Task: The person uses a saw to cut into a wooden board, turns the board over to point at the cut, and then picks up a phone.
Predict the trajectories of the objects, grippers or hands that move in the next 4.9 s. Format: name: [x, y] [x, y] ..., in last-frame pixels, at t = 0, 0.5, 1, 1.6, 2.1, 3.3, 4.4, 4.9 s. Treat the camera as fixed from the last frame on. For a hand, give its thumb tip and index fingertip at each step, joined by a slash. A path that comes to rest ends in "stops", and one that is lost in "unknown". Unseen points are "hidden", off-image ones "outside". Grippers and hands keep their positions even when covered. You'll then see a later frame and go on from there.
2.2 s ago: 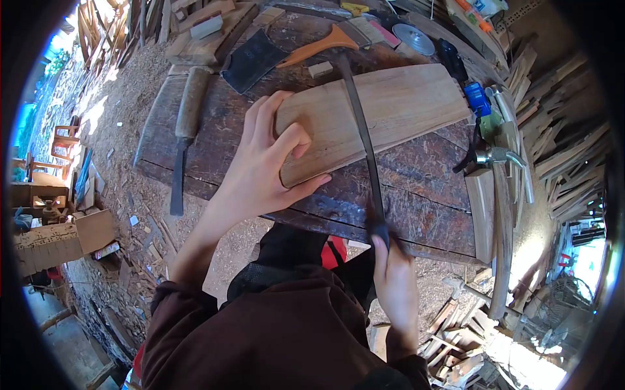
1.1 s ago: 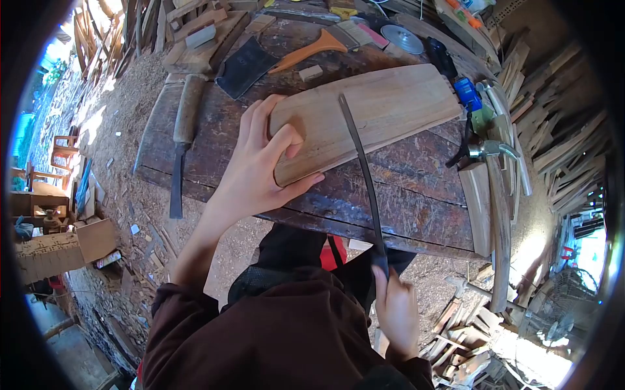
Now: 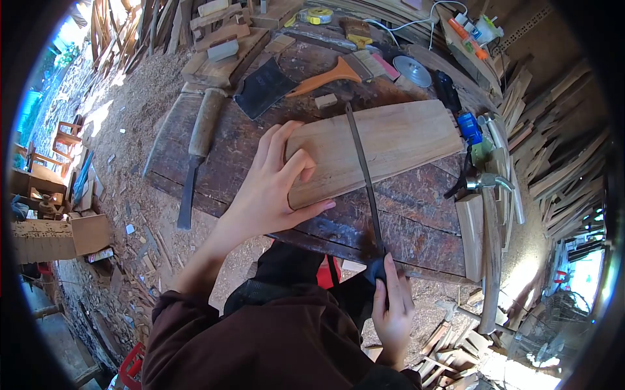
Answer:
hand saw with black handle: [373, 205] [367, 173] [365, 169] [363, 165] [367, 174] [369, 186] [372, 205] [372, 212]
right hand: [378, 282]/[389, 256] [383, 251]/[388, 216] [380, 254]/[385, 211] [377, 248]/[384, 205] [381, 254]/[386, 221] [375, 271]/[384, 234] [378, 283]/[385, 252] [379, 297]/[384, 267]

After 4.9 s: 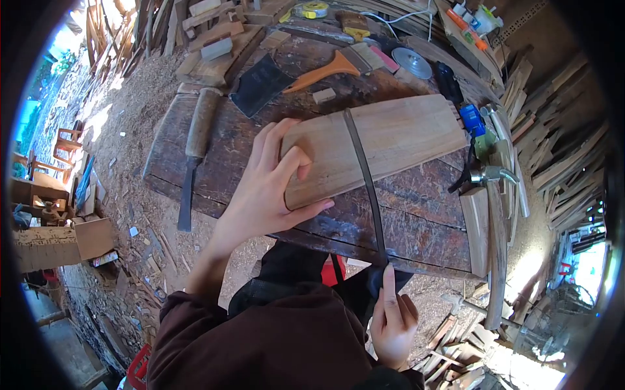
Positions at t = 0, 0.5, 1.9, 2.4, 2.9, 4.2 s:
hand saw with black handle: [375, 209] [375, 214] [366, 172] [373, 194] [375, 210] [362, 192]
right hand: [383, 295]/[388, 265] [386, 298]/[392, 265] [384, 255]/[387, 217] [384, 268]/[391, 241] [385, 285]/[391, 262] [379, 281]/[376, 253]

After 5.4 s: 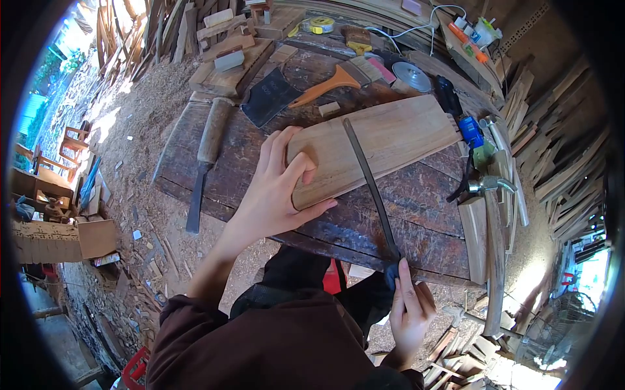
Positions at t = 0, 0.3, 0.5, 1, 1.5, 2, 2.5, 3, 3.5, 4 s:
hand saw with black handle: [381, 211] [385, 227] [373, 190] [374, 198] [377, 205] [373, 220] [378, 213] [373, 194] [365, 168] [377, 193]
wide light wooden board: [373, 143] [374, 144] [377, 145] [374, 145] [369, 152] [366, 157] [377, 146] [375, 147] [377, 150] [379, 152]
right hand: [400, 283]/[403, 262] [399, 299]/[402, 277] [391, 266]/[393, 236] [387, 267]/[391, 242] [393, 287]/[393, 257] [386, 302]/[391, 269] [390, 288]/[394, 261] [390, 273]/[393, 241] [385, 252]/[387, 214] [396, 276]/[398, 247]

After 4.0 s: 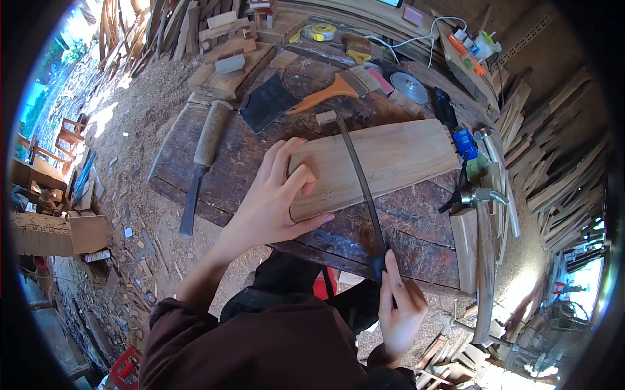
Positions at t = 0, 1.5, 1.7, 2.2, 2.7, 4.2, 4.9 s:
hand saw with black handle: [370, 203] [361, 183] [370, 226] [357, 196] [366, 191] [368, 217] [378, 224]
wide light wooden board: [374, 163] [371, 161] [372, 161] [376, 151] [377, 153] [362, 155] [378, 148]
left hand: [323, 215]/[303, 191] [323, 213]/[302, 185] [322, 213]/[302, 186] [305, 201]/[300, 173] [301, 196]/[296, 177] [319, 212]/[294, 185] [305, 196]/[291, 175]
right hand: [387, 284]/[390, 256] [374, 256]/[378, 230] [376, 301]/[381, 281] [369, 270]/[387, 229] [358, 263]/[380, 221] [380, 290]/[386, 269] [374, 296]/[395, 262]

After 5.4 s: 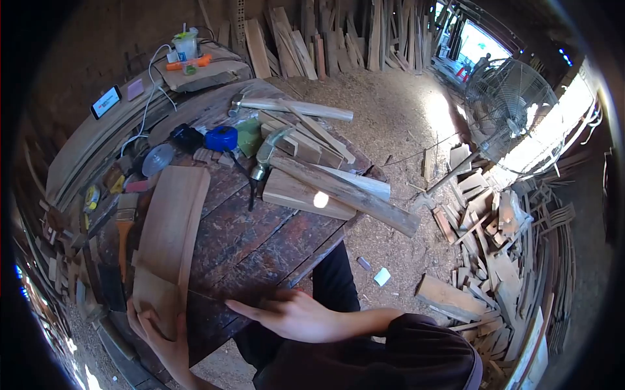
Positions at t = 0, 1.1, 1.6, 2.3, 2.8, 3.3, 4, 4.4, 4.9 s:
hand saw with black handle: [193, 292] [176, 285] [169, 281] [168, 281] [165, 280] [174, 286] [184, 289] stops
right hand: [264, 317]/[228, 296] [241, 311]/[205, 287] [228, 309]/[190, 282] [232, 306]/[195, 282] [228, 308]/[189, 280] [242, 312]/[203, 288] [257, 317]/[223, 295] [244, 317]/[212, 294] [247, 318]/[219, 296]

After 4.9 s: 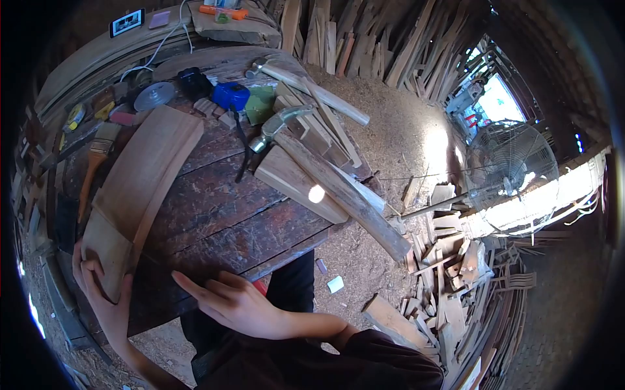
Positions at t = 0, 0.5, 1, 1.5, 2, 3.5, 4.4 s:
hand saw with black handle: [140, 252] [116, 245] [115, 246] [237, 272] [417, 275] [176, 171] [176, 171]
left hand: [119, 277]/[100, 273] [127, 281]/[95, 277] [126, 282]/[97, 284] [126, 283]/[96, 284] [89, 290]/[49, 273] [102, 276]/[64, 262] [156, 370]/[135, 341]
right hand: [205, 302]/[181, 271] [178, 283]/[150, 264] [178, 284]/[150, 264] [315, 312]/[311, 298] [349, 298]/[366, 280] [220, 251]/[218, 213] [179, 93]/[197, 74]

